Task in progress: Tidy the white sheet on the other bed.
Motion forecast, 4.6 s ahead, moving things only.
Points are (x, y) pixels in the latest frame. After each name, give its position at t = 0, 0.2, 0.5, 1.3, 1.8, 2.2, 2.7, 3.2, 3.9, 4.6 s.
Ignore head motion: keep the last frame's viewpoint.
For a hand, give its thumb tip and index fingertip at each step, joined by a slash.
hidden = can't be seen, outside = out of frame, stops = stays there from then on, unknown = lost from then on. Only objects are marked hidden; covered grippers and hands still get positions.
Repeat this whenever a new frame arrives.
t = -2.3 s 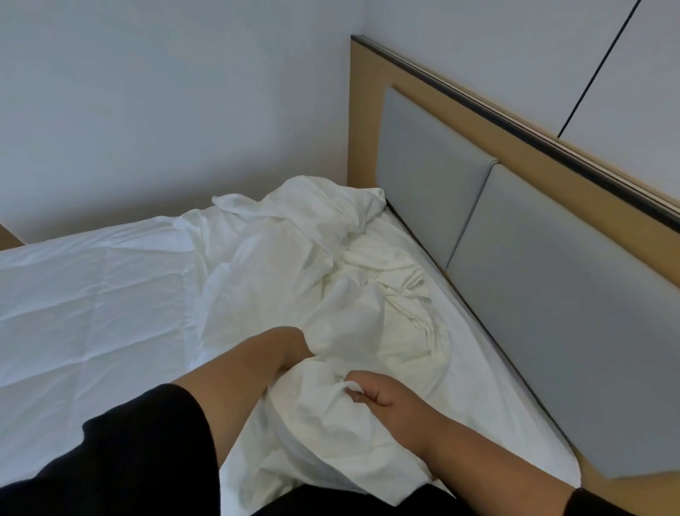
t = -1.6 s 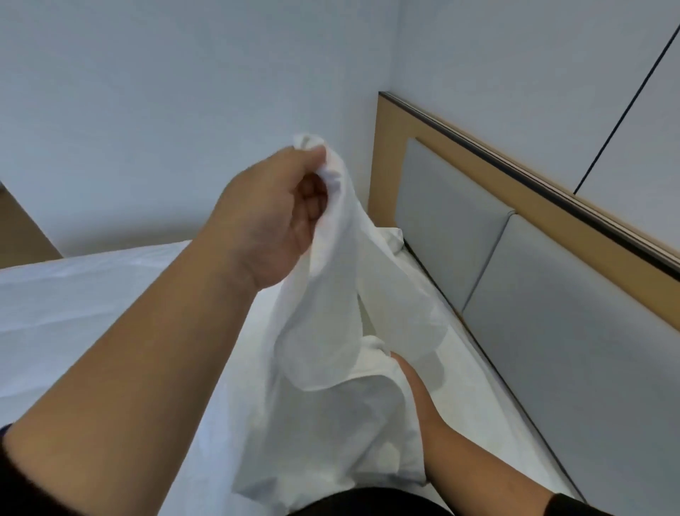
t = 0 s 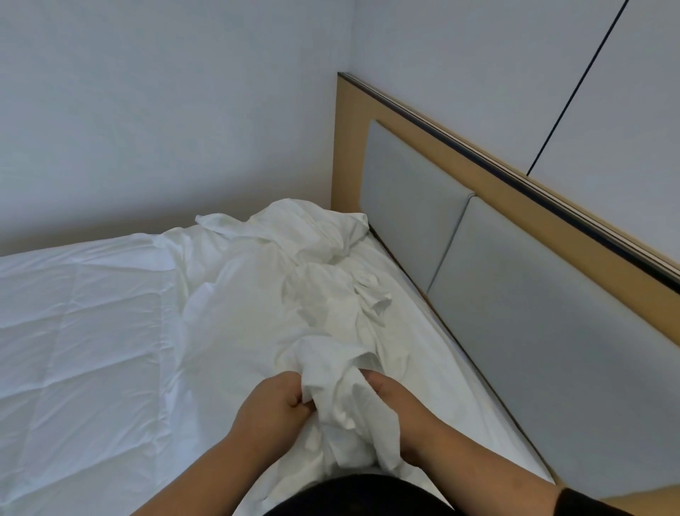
crumpled white sheet: (297, 335) (292, 338) (294, 339) (295, 342) (299, 345) (282, 346) (288, 345) (288, 338) (302, 335) (285, 345)
left hand: (314, 395)/(296, 410) (296, 376)/(300, 404) (254, 302)/(242, 335) (299, 391)/(265, 349) (266, 348)/(276, 355) (229, 283)/(178, 289) (267, 376)/(272, 380) (314, 361)/(305, 376) (298, 351)/(274, 385) (313, 398)/(322, 411)
right hand: (344, 389)/(339, 399) (347, 379)/(342, 393) (340, 353)/(357, 370) (349, 375)/(341, 385) (349, 390)/(339, 376) (371, 362)/(371, 375) (361, 358)/(367, 374) (348, 369)/(353, 399) (336, 383)/(332, 391) (339, 357)/(337, 372)

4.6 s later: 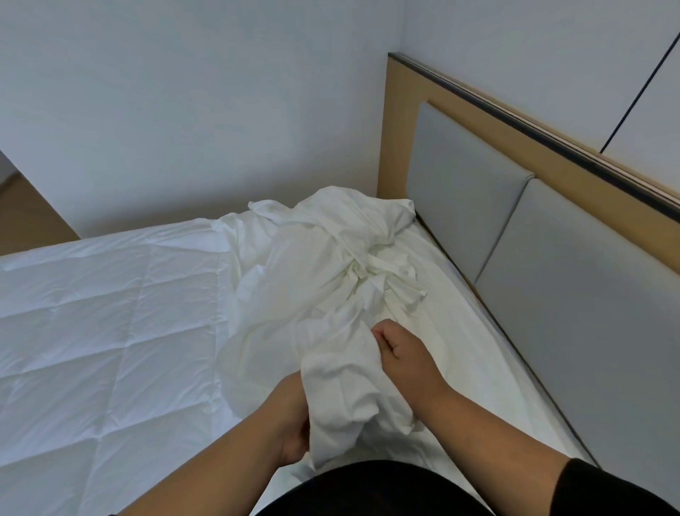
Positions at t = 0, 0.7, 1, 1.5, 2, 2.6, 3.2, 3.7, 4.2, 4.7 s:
crumpled white sheet: (324, 319) (351, 317) (347, 323) (303, 308) (316, 315) (339, 322) (345, 308) (307, 320) (314, 320) (327, 327)
left hand: (348, 370)/(356, 384) (354, 335)/(361, 350) (363, 365)/(373, 381) (340, 346)/(350, 368) (317, 348)/(322, 373) (259, 294)/(274, 320) (345, 360)/(338, 387) (348, 356)/(344, 368) (331, 347)/(328, 361) (313, 333)/(292, 374)
right hand: (375, 336)/(373, 349) (435, 342)/(424, 389) (431, 371)/(429, 389) (228, 151)/(259, 172) (378, 364)/(383, 354) (392, 333)/(388, 347) (404, 292)/(409, 315) (354, 357)/(354, 375) (390, 395)/(384, 417) (355, 365)/(364, 386)

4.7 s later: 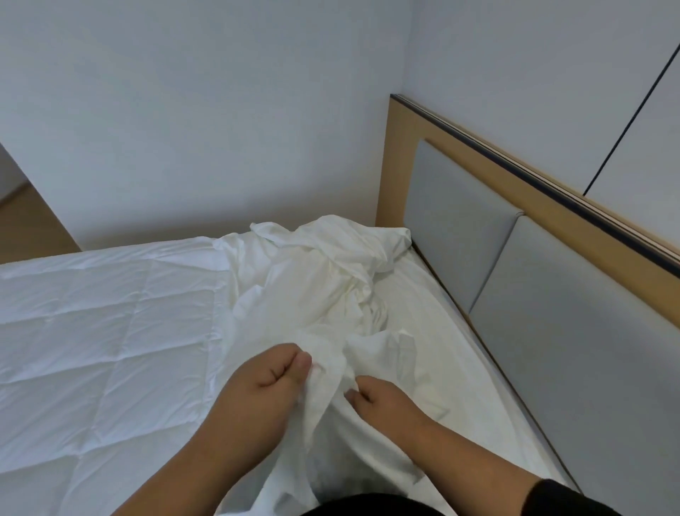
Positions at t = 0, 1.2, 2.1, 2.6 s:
crumpled white sheet: (319, 346) (342, 342) (328, 334) (328, 335)
left hand: (306, 350)/(284, 388) (265, 313)/(258, 334) (331, 396)/(322, 408) (343, 412)/(337, 407)
right hand: (345, 387)/(353, 408) (464, 446)/(490, 451) (353, 252)/(343, 254) (395, 306)/(379, 348)

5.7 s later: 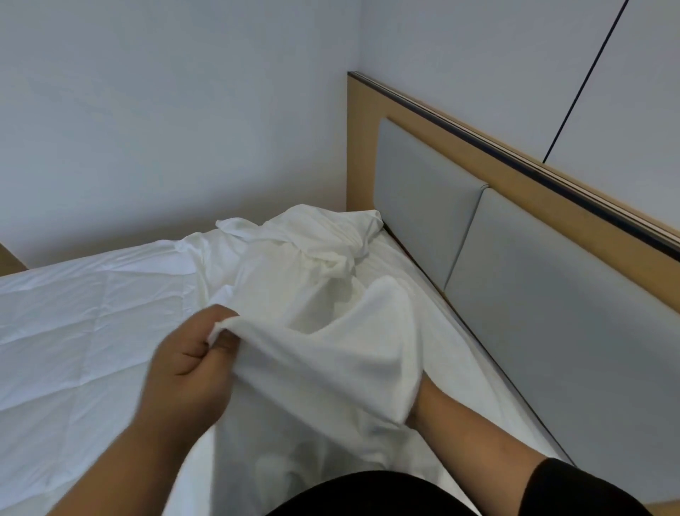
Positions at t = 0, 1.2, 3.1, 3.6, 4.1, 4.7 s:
crumpled white sheet: (308, 346) (299, 324) (287, 338) (293, 334) (298, 332) (281, 339)
left hand: (234, 322)/(244, 341) (285, 331)/(275, 359) unknown
right hand: (370, 362)/(357, 368) (358, 355)/(395, 380) (344, 320)/(356, 343) (352, 347)/(343, 365) (349, 365)/(352, 343) (374, 317)/(365, 331)

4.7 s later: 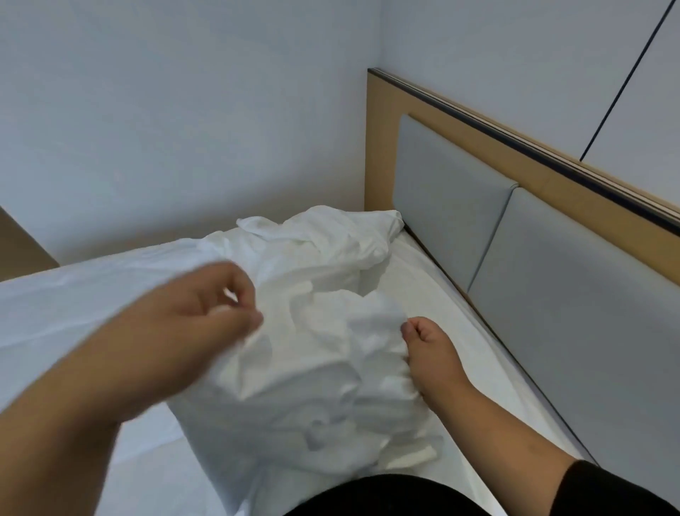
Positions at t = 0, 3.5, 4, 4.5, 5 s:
crumpled white sheet: (313, 346) (298, 339) (298, 340) (320, 338) (315, 337)
left hand: (263, 325)/(257, 322) (399, 390)/(423, 357) (329, 382)/(346, 372) (263, 339)/(267, 358) (322, 350)/(331, 351)
right hand: (404, 323)/(395, 337) (372, 368)/(374, 359) (360, 348)/(354, 349) (491, 290)/(489, 308) (358, 369)/(356, 373)

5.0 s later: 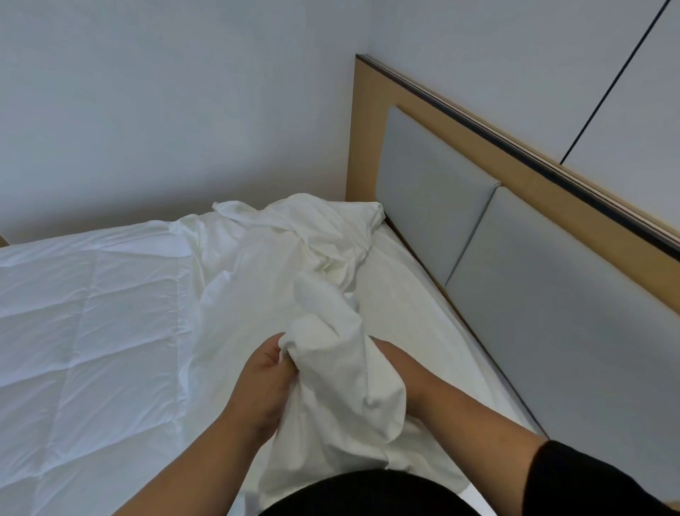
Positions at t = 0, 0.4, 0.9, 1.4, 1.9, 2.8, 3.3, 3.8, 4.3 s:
crumpled white sheet: (303, 330) (281, 331) (284, 349) (289, 334) (291, 336) (289, 334) (307, 334) (332, 357) (344, 352)
left hand: (310, 344)/(320, 345) (280, 342)/(278, 375) (264, 347)/(246, 371) (324, 364)/(333, 365) (330, 369)/(339, 363) (342, 382)/(354, 382) (312, 334)/(321, 354) (330, 289)/(336, 298) (379, 361)/(369, 394)
right hand: (346, 362)/(343, 366) (313, 350)/(309, 322) (357, 305)/(383, 324) (330, 370)/(325, 313) (344, 365)/(336, 361) (345, 336)/(340, 349) (370, 379)/(378, 367) (415, 445)/(412, 445) (387, 401)/(408, 342)

